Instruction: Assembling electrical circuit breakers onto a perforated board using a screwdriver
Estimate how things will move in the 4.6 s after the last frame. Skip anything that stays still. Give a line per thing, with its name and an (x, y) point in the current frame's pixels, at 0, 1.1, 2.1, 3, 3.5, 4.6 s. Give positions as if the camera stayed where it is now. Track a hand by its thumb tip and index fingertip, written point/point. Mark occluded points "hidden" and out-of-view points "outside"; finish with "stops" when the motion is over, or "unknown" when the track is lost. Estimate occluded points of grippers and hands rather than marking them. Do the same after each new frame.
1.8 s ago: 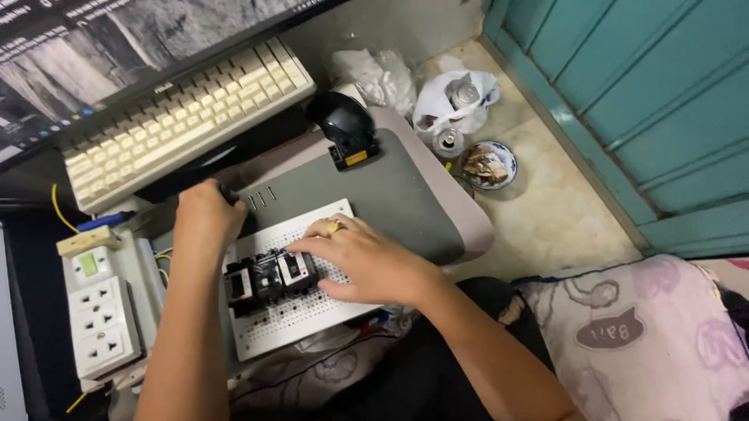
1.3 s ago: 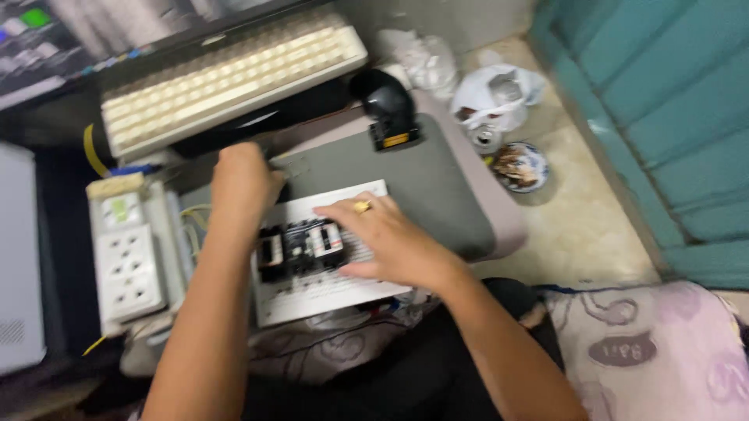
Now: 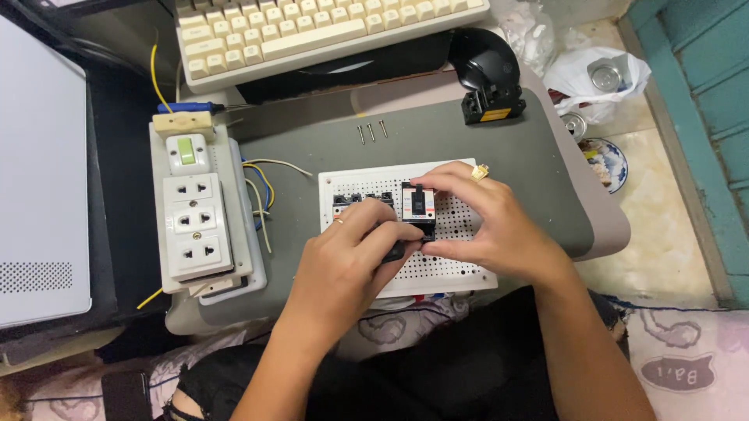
black-handled screwdriver: (394, 250) (369, 238) (328, 249) (411, 217) (435, 217) (440, 217)
left hand: (412, 243)/(411, 235) (382, 230)/(389, 220) (359, 235)/(351, 233) (434, 214)/(421, 200) (439, 219)/(458, 195) (419, 233)/(458, 233)
right hand: (422, 250)/(416, 186) (423, 253)/(421, 190) (424, 259)/(421, 200) stops

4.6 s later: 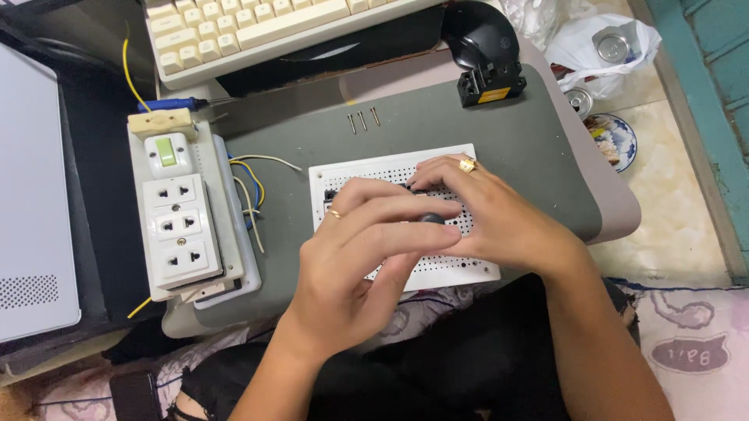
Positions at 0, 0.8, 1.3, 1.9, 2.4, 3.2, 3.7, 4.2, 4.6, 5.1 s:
white perforated board with circuit breakers: (404, 220) (404, 220) (404, 220) (404, 220) (404, 220) (406, 243) (422, 236) (416, 221) (408, 220) (397, 216)
black-handled screwdriver: (431, 222) (436, 231) (433, 238) hidden hidden hidden hidden hidden hidden (323, 181)
left hand: (408, 242)/(452, 239) (439, 246)/(453, 246) (454, 255)/(457, 255) (428, 258)/(463, 250) (417, 329)/(402, 318) (357, 253)/(344, 255) (359, 199)/(370, 182) (340, 124)/(350, 120) (342, 124)/(351, 114) (342, 178)/(343, 175)
right hand: (416, 248)/(418, 194) (421, 246)/(415, 192) (437, 249)/(419, 191) (429, 235)/(421, 195) (428, 213)/(417, 158) (466, 268)/(469, 210) (446, 376)/(424, 344) (387, 337)/(382, 330) (420, 243)/(410, 164) (406, 241)/(407, 167)

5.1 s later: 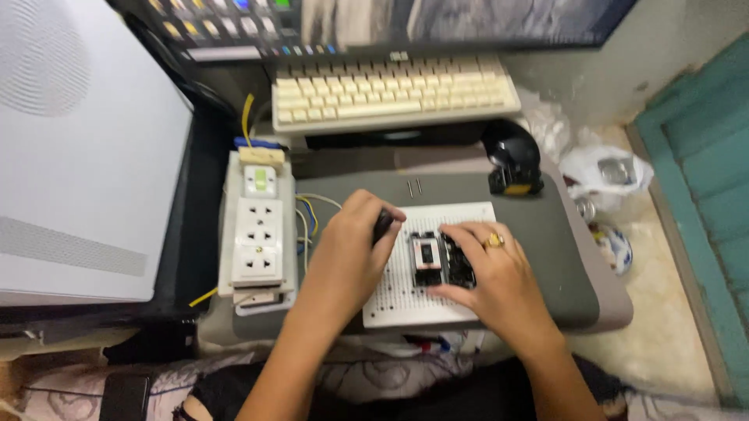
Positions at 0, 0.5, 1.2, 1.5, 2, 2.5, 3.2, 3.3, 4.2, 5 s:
black-handled screwdriver: (382, 225) (403, 275) (409, 280) (410, 285) (404, 287) (405, 280) (412, 242) (415, 243) (450, 247) (449, 250)
left hand: (398, 225)/(398, 223) (429, 276)/(425, 270) (429, 279)/(427, 273) (428, 281)/(426, 274) (408, 287)/(419, 280) (422, 284)/(419, 276) (432, 238)/(419, 233) (435, 239)/(424, 233) (465, 255)/(456, 230) (456, 253)/(462, 239)
right hand: (431, 290)/(444, 229) (442, 288)/(428, 235) (438, 288)/(431, 234) (439, 284)/(432, 233) (438, 286)/(433, 231) (436, 291)/(433, 234) (433, 292)/(428, 235) (433, 288)/(429, 233) (436, 280)/(436, 241) (433, 278)/(435, 239)

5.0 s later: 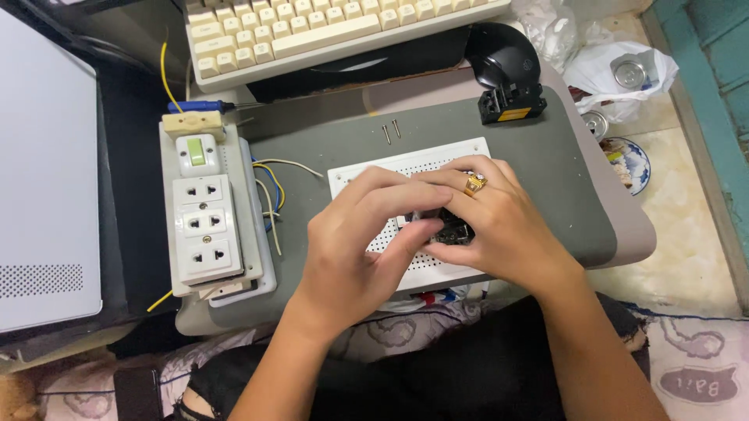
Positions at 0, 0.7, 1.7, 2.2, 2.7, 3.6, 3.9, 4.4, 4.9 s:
black-handled screwdriver: (426, 214) (420, 205) (419, 233) (423, 242) (423, 237) (421, 228) stops
left hand: (436, 215)/(440, 198) (422, 221)/(427, 209) (450, 243)/(437, 213) (448, 233)/(448, 232) (438, 239)/(444, 232) (418, 221)/(443, 208) (427, 227)/(449, 214) (415, 224)/(443, 205) (443, 234)/(445, 206)

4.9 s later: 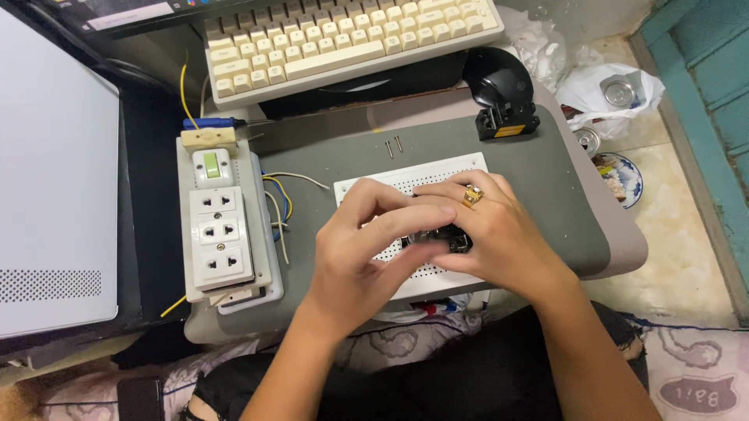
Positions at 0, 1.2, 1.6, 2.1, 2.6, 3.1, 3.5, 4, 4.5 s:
white perforated board with circuit breakers: (418, 227) (418, 227) (419, 226) (421, 227) (421, 231) (421, 241) stops
left hand: (445, 240)/(446, 213) (416, 231)/(448, 211) (429, 237)/(455, 219) (432, 240)/(460, 218) (432, 239)/(456, 220) (430, 237)/(425, 272) (433, 237)/(445, 266) (447, 238)/(474, 251) (438, 229)/(461, 250)
right hand: (425, 251)/(416, 201) (422, 254)/(418, 203) (421, 252)/(415, 206) (426, 250)/(415, 206) (429, 261)/(423, 211) (427, 261)/(442, 239) (421, 265)/(437, 231) (427, 262)/(446, 243) (425, 265)/(454, 247)

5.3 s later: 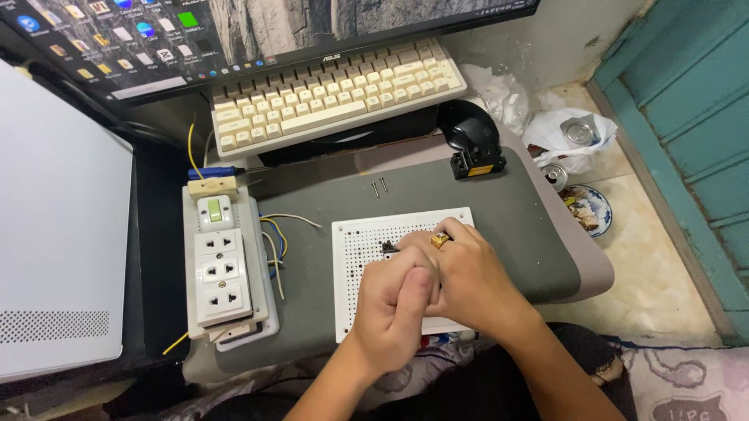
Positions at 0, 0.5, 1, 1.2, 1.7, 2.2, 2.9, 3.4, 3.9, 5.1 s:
white perforated board with circuit breakers: (406, 274) (407, 274) (409, 272) (407, 274) (407, 276) (407, 273) (407, 275) (409, 273) (408, 274) (437, 296)
left hand: (423, 269)/(426, 302) (417, 280)/(414, 311) (420, 267)/(425, 304) (404, 267)/(416, 300) (425, 274)/(420, 315) (427, 272)/(419, 311) (418, 271)/(405, 307) (431, 276)/(419, 306) (440, 285)/(438, 317) (385, 310)/(369, 296)
right hand: (409, 296)/(402, 252) (410, 285)/(402, 252) (414, 287)/(402, 248) (416, 298)/(429, 270) (417, 283)/(402, 252) (416, 276)/(405, 255) (410, 288)/(402, 254) (416, 275)/(406, 252) (422, 278)/(402, 254) (421, 297)/(449, 241)

